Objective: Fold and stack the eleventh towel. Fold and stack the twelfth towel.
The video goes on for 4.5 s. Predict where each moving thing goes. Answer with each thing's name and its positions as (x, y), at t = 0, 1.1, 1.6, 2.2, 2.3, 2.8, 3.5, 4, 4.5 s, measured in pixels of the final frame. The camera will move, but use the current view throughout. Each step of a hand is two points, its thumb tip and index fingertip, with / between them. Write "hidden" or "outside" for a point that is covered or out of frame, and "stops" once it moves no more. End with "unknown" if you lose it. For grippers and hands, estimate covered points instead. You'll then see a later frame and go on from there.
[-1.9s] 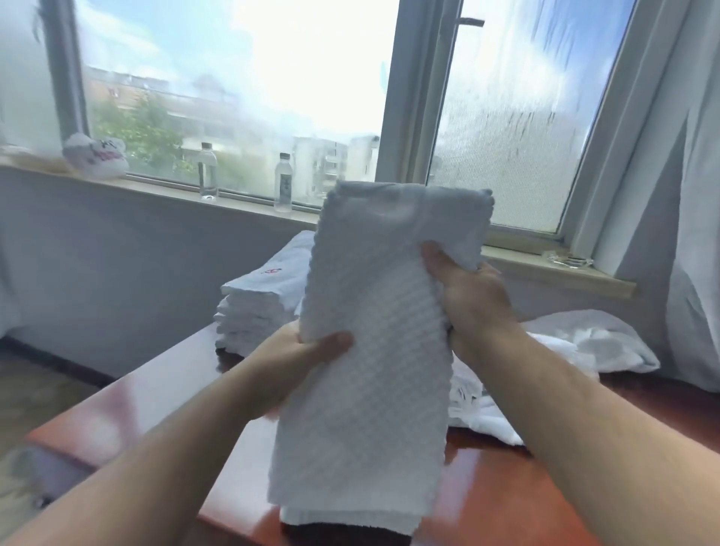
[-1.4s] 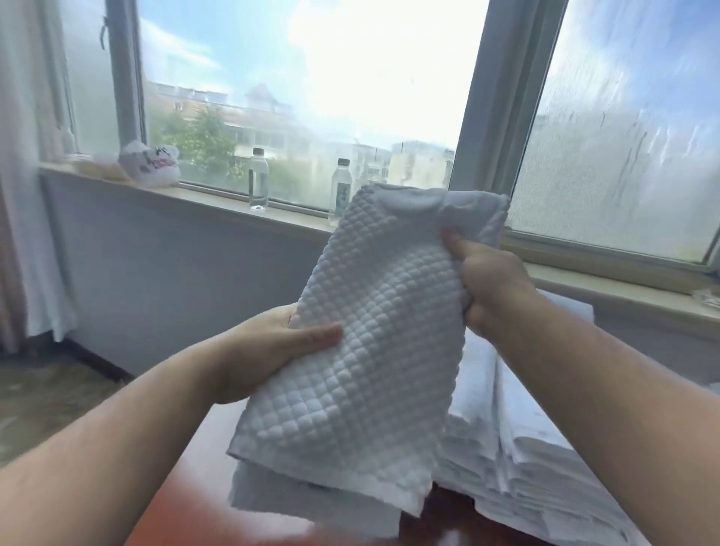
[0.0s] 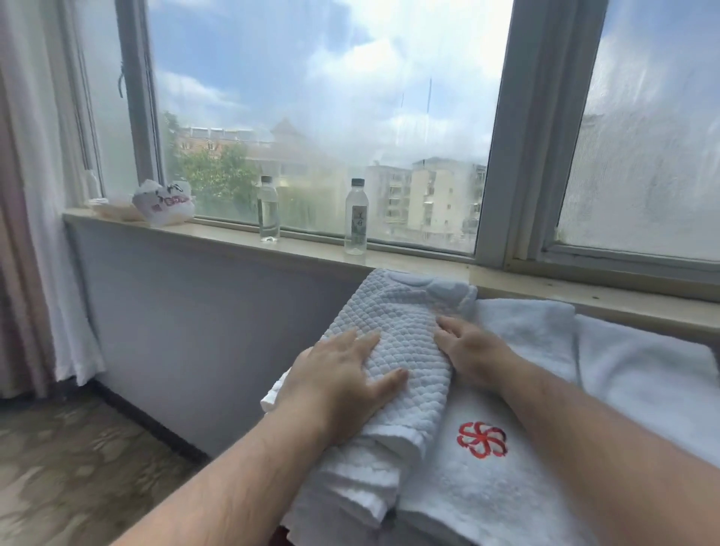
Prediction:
white waffle-textured towel: (388, 349) (394, 312) stops
left hand: (406, 366)/(378, 323) outside outside outside outside outside outside outside outside

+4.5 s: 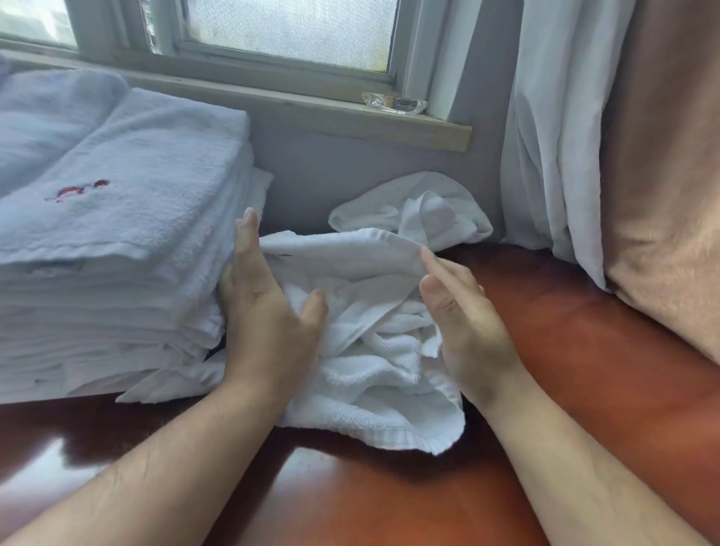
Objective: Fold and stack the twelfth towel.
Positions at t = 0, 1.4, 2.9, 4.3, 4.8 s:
white towel with purple flower emblem: (354, 338) (383, 369) (453, 485) outside outside
left hand: (314, 289)/(248, 210) (318, 255)/(336, 277) (180, 398)/(219, 341) outside outside/(378, 488)
right hand: (426, 275)/(419, 248) (402, 343)/(430, 264) outside/(462, 535) (542, 390)/(541, 410) (500, 402)/(517, 418)

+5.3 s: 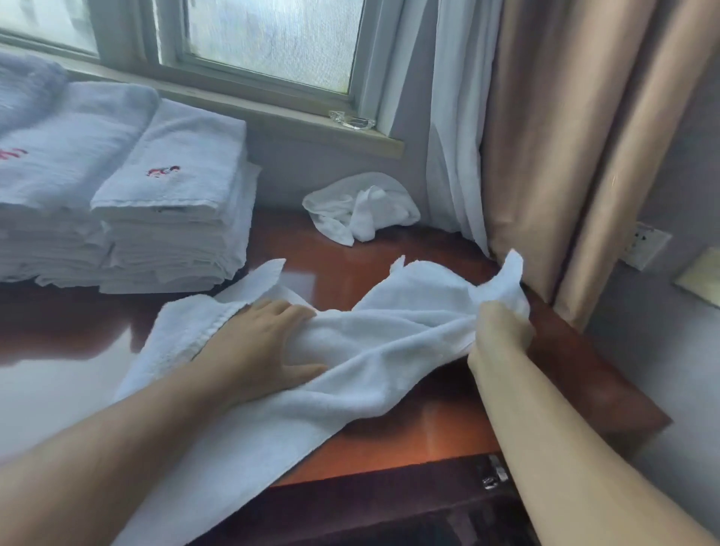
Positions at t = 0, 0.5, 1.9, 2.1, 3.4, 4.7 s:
white towel with purple flower emblem: (338, 366) (337, 382) (361, 390) (365, 391) (371, 370) (384, 373)
left hand: (327, 368)/(315, 315) (328, 354)/(292, 336) (328, 372)/(318, 316) (328, 312)/(300, 337) (384, 300)/(376, 295) (280, 288)/(253, 300)
right hand: (481, 308)/(498, 313) (420, 326)/(416, 338) (424, 329)/(426, 336) (421, 327)/(421, 334) (456, 247)/(454, 253) (366, 300)/(378, 284)

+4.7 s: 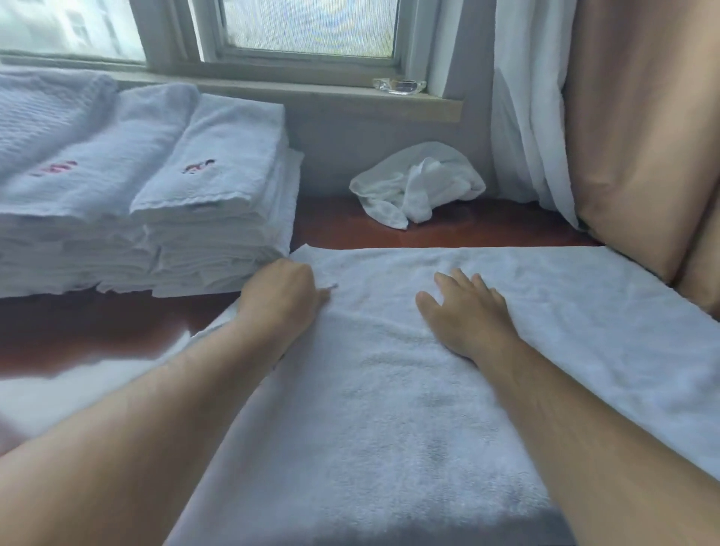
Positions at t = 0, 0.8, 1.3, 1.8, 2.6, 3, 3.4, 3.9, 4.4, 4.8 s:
white towel with purple flower emblem: (450, 377) (432, 397) (429, 412) (428, 416) (449, 404) (458, 396) (457, 383) (450, 381) (447, 389) (443, 392)
left hand: (326, 283)/(298, 297) (256, 248)/(271, 257) (149, 368)/(165, 380) (235, 384)/(229, 376) (502, 323)/(487, 304) (510, 362)/(490, 325) (465, 325)/(465, 325) (471, 303)/(463, 315) (493, 340)/(481, 335) (478, 358)/(501, 358)
right hand: (424, 291)/(439, 271) (368, 328)/(378, 324) (371, 335)/(375, 334) (358, 343)/(358, 315) (600, 316)/(592, 352) (593, 253)/(604, 269) (581, 254)/(591, 239) (587, 261)/(586, 267) (700, 327)/(708, 309) outside

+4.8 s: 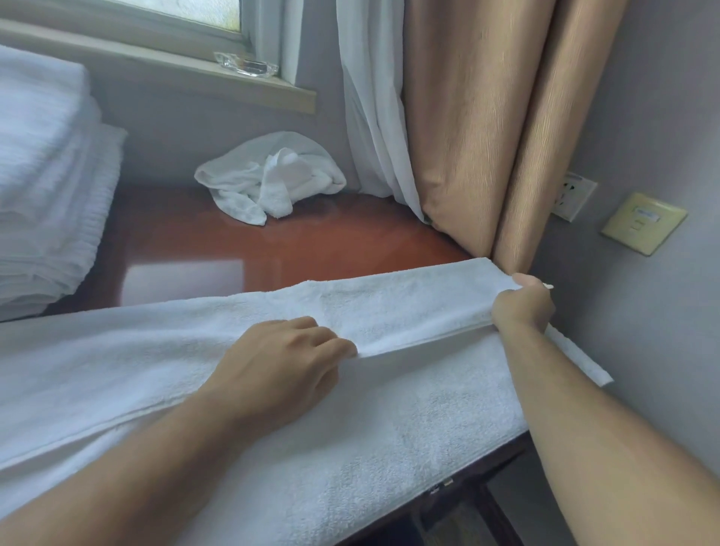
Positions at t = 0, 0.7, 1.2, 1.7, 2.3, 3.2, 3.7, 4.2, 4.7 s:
white towel with purple flower emblem: (304, 394) (308, 390) (290, 411) (278, 413) (274, 421) (236, 464) (278, 459) (286, 430) (274, 370)
left hand: (326, 358)/(348, 355) (346, 363)/(337, 343) (116, 421)/(138, 357) outside outside outside outside outside outside
right hand: (518, 300)/(519, 279) (423, 275)/(454, 270) (246, 310)/(252, 293) (100, 427)/(117, 378) (78, 432)/(111, 417) outside outside (188, 452)/(203, 457) (194, 326)/(219, 325)

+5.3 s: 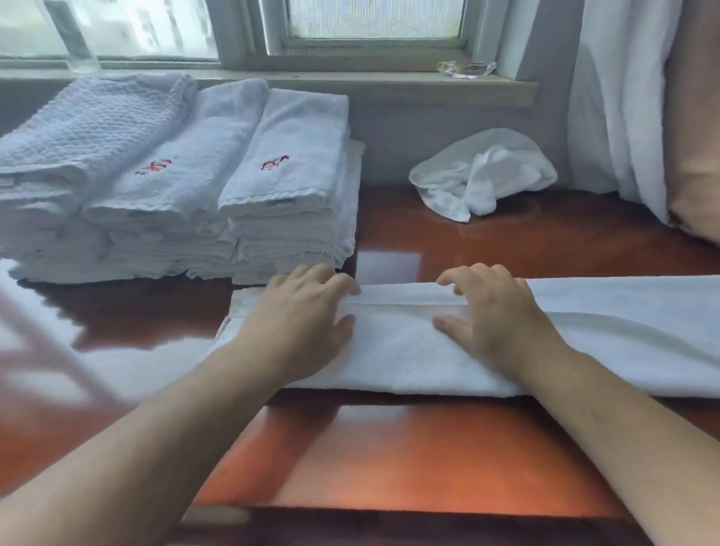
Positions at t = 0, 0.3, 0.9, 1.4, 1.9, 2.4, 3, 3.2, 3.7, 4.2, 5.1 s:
white towel with purple flower emblem: (484, 335) (473, 335) (514, 338) (511, 333) (509, 332) (476, 333) (456, 333) (451, 333) (465, 332) (456, 333) (450, 335)
left hand: (355, 312)/(358, 282) (510, 337)/(504, 306) (590, 309)/(578, 319) (570, 289)/(555, 304) (556, 281)/(532, 287) (376, 303)/(352, 306) (252, 317)/(228, 289) (253, 326)/(195, 315) (247, 327)/(212, 303) (242, 332)/(252, 322) (242, 322)/(245, 331)
right hand: (436, 325)/(442, 289) (636, 375)/(642, 381) outside outside/(703, 305) outside/(714, 284) (470, 311)/(471, 299) (369, 314)/(371, 304) (341, 325)/(342, 316) stops

